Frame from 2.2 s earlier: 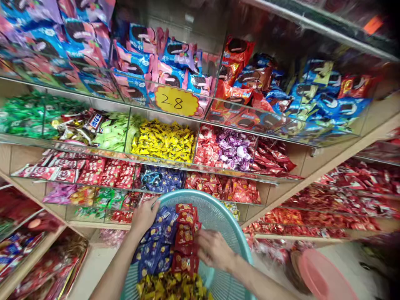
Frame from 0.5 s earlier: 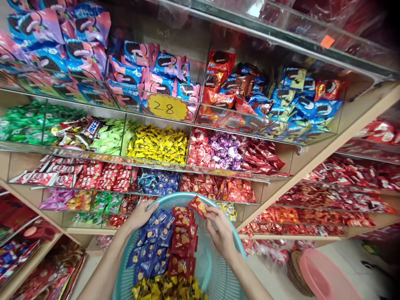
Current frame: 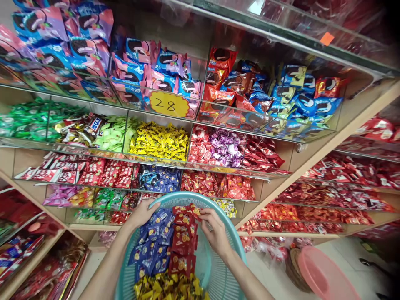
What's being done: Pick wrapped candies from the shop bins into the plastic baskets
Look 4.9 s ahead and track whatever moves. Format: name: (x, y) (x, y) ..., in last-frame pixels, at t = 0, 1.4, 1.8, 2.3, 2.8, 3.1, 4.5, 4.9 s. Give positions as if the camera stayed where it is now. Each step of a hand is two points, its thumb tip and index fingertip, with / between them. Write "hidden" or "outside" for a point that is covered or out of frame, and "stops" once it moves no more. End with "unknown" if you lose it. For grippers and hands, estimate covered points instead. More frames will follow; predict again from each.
teal plastic basket: (181, 258) (180, 245) (181, 244) (183, 250) stops
red candy packet: hidden hidden (190, 179) (194, 202) (185, 213) (188, 213) (184, 212) hidden
right hand: (204, 222)/(198, 219) (185, 187)/(184, 180) (189, 181)/(189, 181) (197, 201)/(197, 199) (192, 211)/(192, 208) (187, 218)/(187, 205) (182, 213)/(184, 204) unknown

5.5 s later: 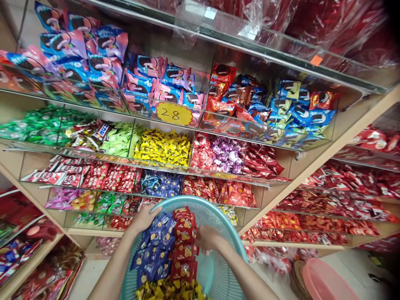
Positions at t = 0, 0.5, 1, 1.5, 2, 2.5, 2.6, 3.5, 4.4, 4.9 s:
teal plastic basket: (186, 261) (183, 253) (183, 253) (183, 254) (184, 256) stops
red candy packet: hidden hidden hidden (195, 201) (193, 211) (193, 213) (194, 212) (191, 217) (186, 220) hidden
right hand: (197, 243)/(201, 245) (185, 190)/(186, 191) (191, 186)/(191, 189) (203, 197)/(203, 199) (194, 214)/(196, 204) (197, 214)/(204, 199) (197, 213)/(204, 199) (189, 222)/(190, 209) (185, 219)/(187, 214) (218, 191)/(218, 191)

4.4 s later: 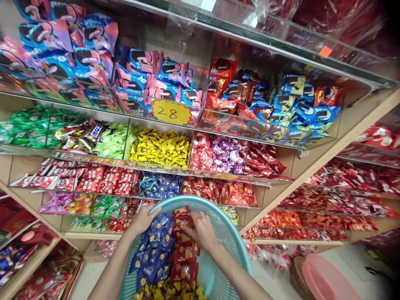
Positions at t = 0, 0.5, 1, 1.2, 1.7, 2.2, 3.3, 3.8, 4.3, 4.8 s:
red candy packet: hidden hidden hidden (223, 188) (193, 207) (211, 260) (189, 233) (170, 217) (163, 219) (167, 219)
left hand: (161, 208)/(159, 213) (161, 208)/(159, 213) (161, 208)/(159, 213) (161, 209)/(158, 214) (161, 209)/(159, 213) (161, 208)/(158, 213) (158, 212)/(162, 213) (162, 214)/(167, 211) (160, 212)/(161, 215) (160, 212)/(160, 217)
right hand: (185, 223)/(187, 217) (219, 191)/(219, 192) unknown

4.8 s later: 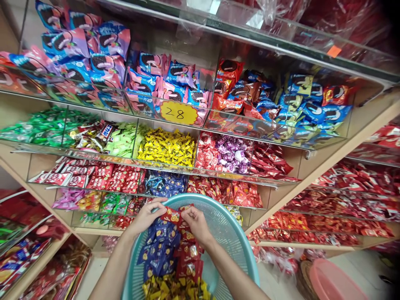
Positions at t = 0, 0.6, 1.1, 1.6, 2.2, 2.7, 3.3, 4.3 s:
red candy packet: (173, 216) (190, 199) (188, 207) hidden hidden hidden hidden hidden
red candy packet: hidden hidden hidden hidden hidden hidden (208, 204) (199, 227)
left hand: (166, 209)/(166, 214) (166, 203)/(168, 200) (167, 205)/(170, 204) (167, 205)/(169, 206) (169, 206)/(170, 207) (169, 207)/(170, 208) (170, 206)/(170, 208) (170, 207)/(167, 213)
right hand: (181, 212)/(183, 217) (197, 196)/(198, 200) (192, 199)/(195, 204) (216, 186)/(216, 186) (220, 189)/(218, 187) (220, 188)/(217, 186) (211, 205)/(209, 201) (198, 222)/(199, 222)

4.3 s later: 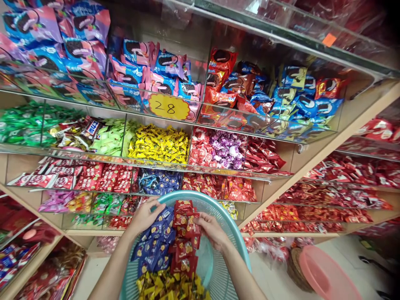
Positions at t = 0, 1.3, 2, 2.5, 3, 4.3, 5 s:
red candy packet: (194, 224) (188, 241) hidden hidden hidden hidden hidden
red candy packet: hidden hidden hidden hidden (209, 192) (184, 217) (179, 223)
right hand: (194, 220)/(195, 220) (185, 237)/(196, 241) (208, 192)/(208, 188) (207, 192)/(208, 190) (205, 191)/(207, 189) (181, 219)/(190, 217) (180, 231)/(175, 214)

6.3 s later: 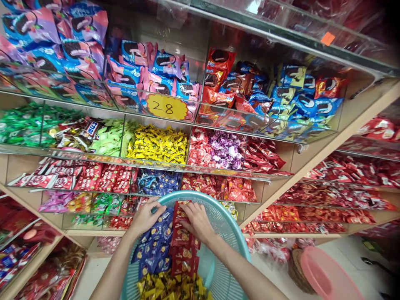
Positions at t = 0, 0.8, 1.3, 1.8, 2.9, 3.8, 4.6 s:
red candy packet: hidden hidden hidden (194, 204) (183, 233) hidden hidden
right hand: (181, 222)/(180, 205) (194, 178)/(201, 177) (204, 175)/(206, 176) (203, 201)/(196, 204) (184, 229)/(189, 229) (201, 186)/(198, 178) (203, 182)/(201, 180)

